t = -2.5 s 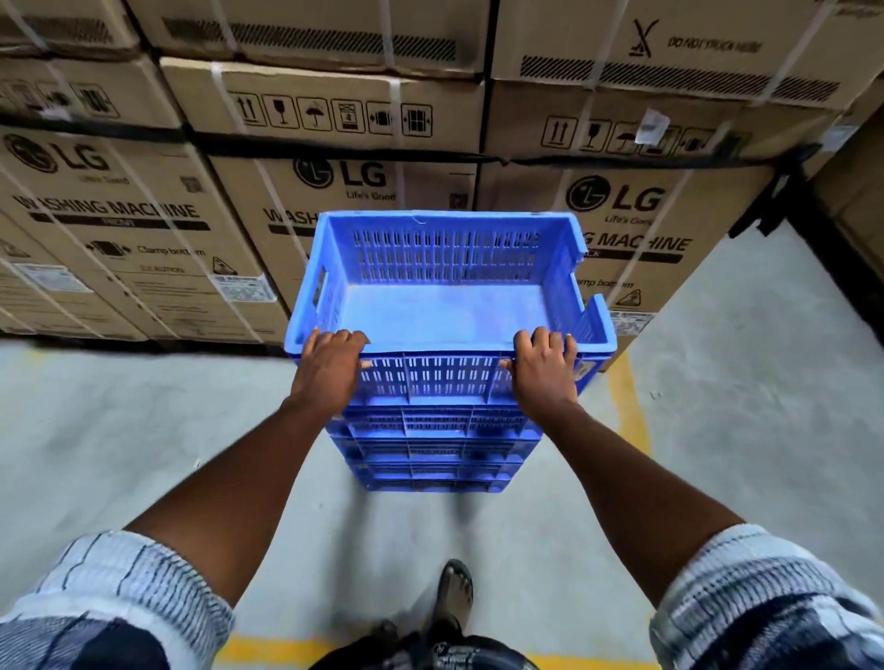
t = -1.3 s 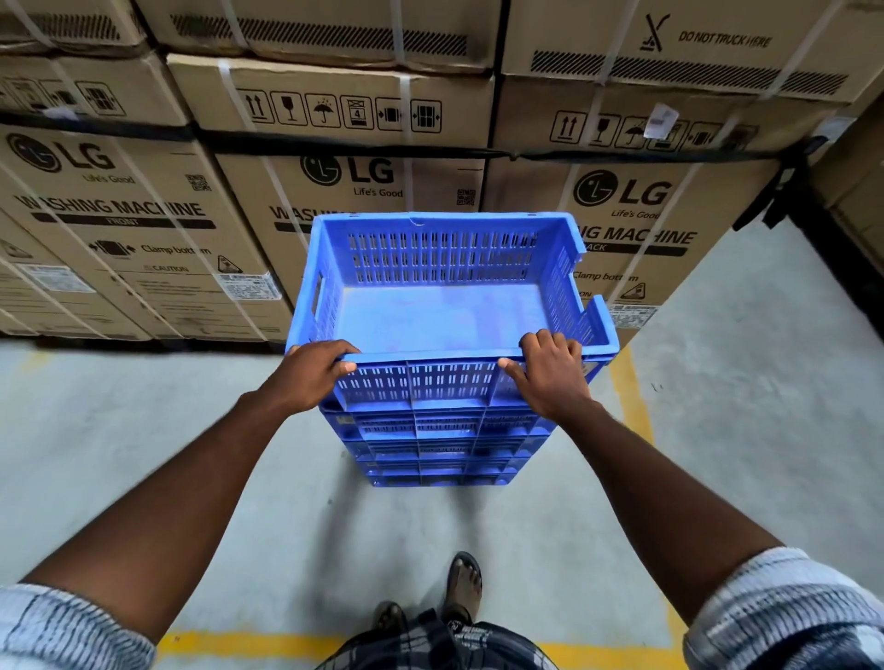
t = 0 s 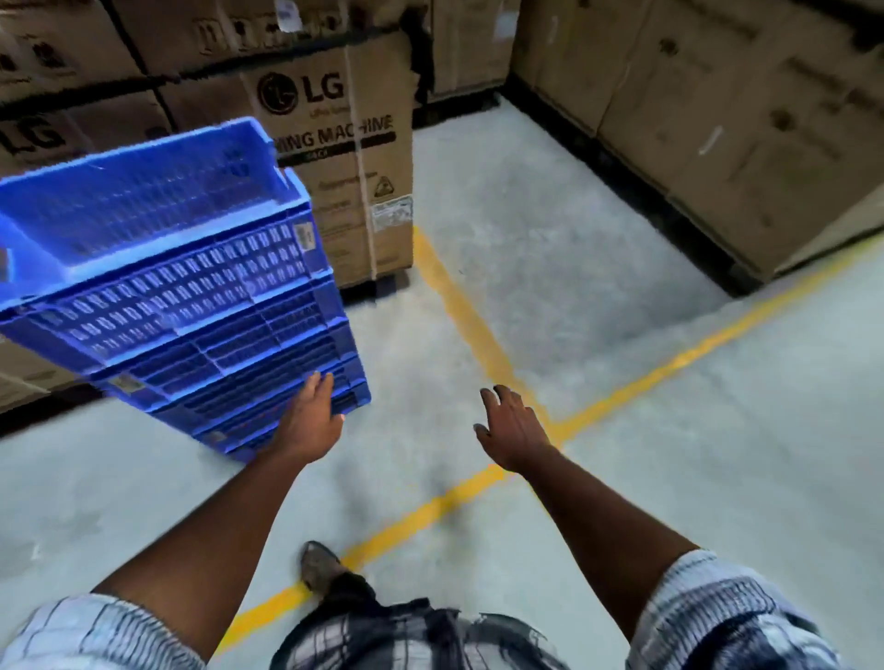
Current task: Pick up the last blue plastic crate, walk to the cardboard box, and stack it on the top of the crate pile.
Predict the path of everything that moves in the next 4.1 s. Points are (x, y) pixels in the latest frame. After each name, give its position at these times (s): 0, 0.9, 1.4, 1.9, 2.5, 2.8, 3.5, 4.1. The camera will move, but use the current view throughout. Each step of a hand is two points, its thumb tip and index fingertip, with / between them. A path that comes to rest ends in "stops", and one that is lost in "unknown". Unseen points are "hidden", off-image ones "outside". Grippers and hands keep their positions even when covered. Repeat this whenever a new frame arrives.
left hand: (339, 411)/(325, 373) (788, 513)/(804, 485) outside outside outside outside outside outside
right hand: (478, 424)/(487, 392) outside outside outside outside outside outside outside

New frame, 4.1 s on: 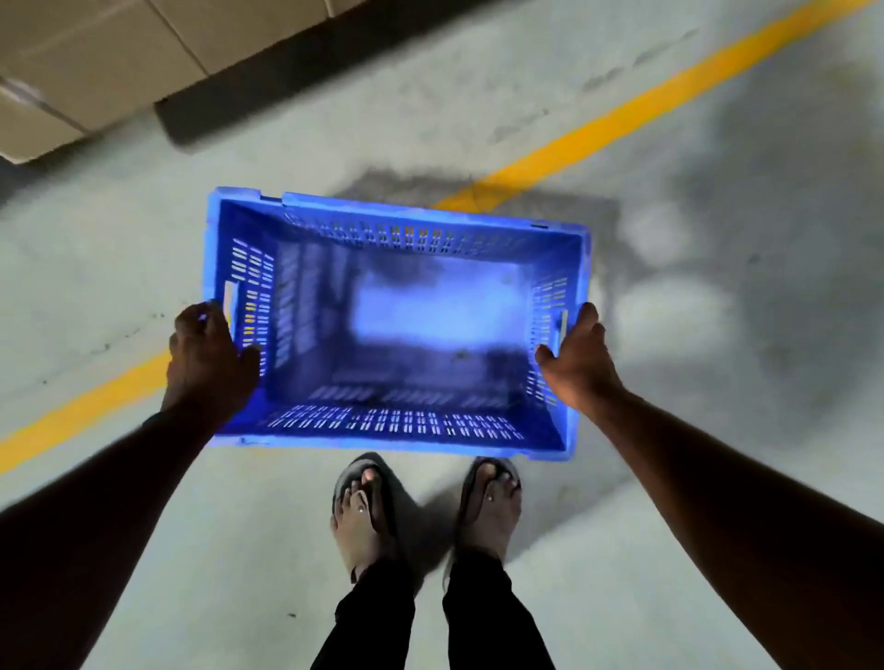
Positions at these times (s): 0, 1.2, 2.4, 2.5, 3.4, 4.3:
blue slotted plastic crate: (398, 325) (690, 393) hidden hidden hidden outside

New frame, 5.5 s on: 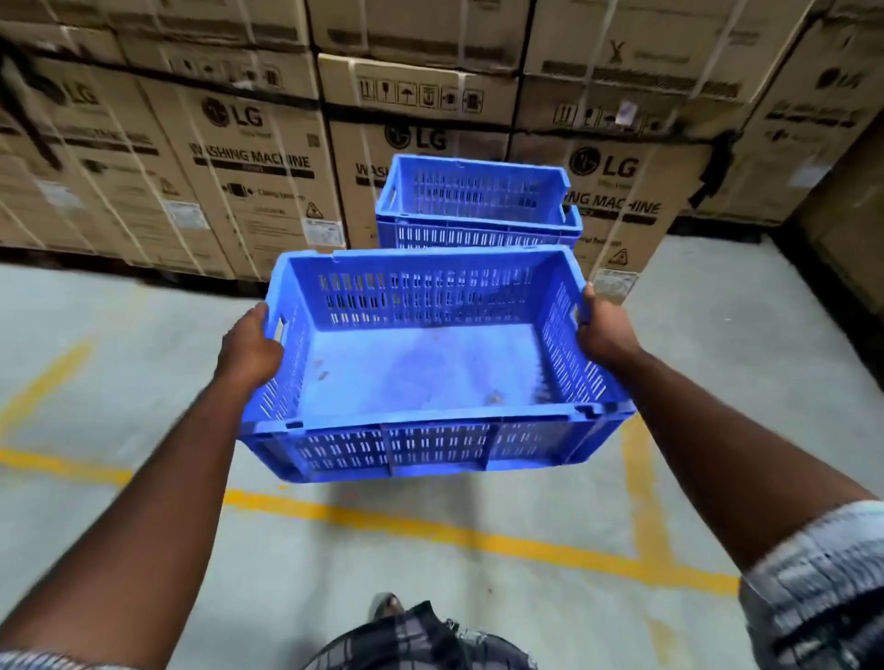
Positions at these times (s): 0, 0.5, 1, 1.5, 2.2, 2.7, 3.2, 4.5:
blue slotted plastic crate: (431, 363) (429, 237) (459, 163) (481, 131) (479, 124) (483, 131) (494, 104) (490, 123)
left hand: (267, 345)/(264, 309) (287, 181)/(296, 165) (348, 101)/(349, 88) (390, 91)/(389, 80) (391, 85)/(390, 70) (395, 102)/(391, 80) (484, 117)/(465, 127) (478, 142)/(471, 127)
right hand: (588, 318)/(590, 288) (585, 203)/(596, 186) (592, 135)/(594, 131) (587, 103)/(589, 99) (579, 117)/(587, 82) (588, 120)/(596, 85) (522, 114)/(532, 130) (526, 146)/(549, 144)

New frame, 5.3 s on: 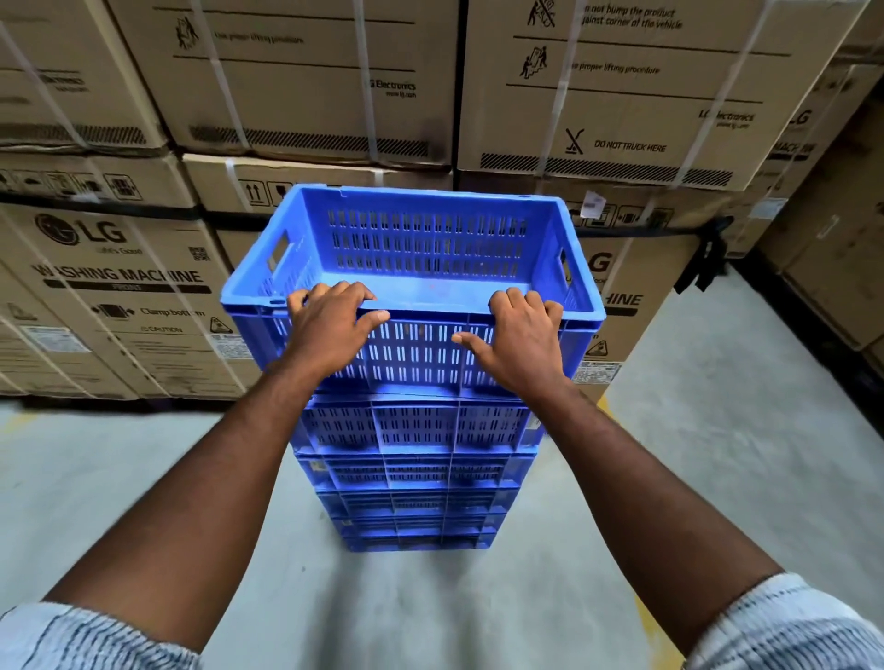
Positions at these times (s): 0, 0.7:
left hand: (386, 308)/(370, 301) (382, 340)/(373, 305)
right hand: (456, 332)/(498, 319) (475, 322)/(499, 322)

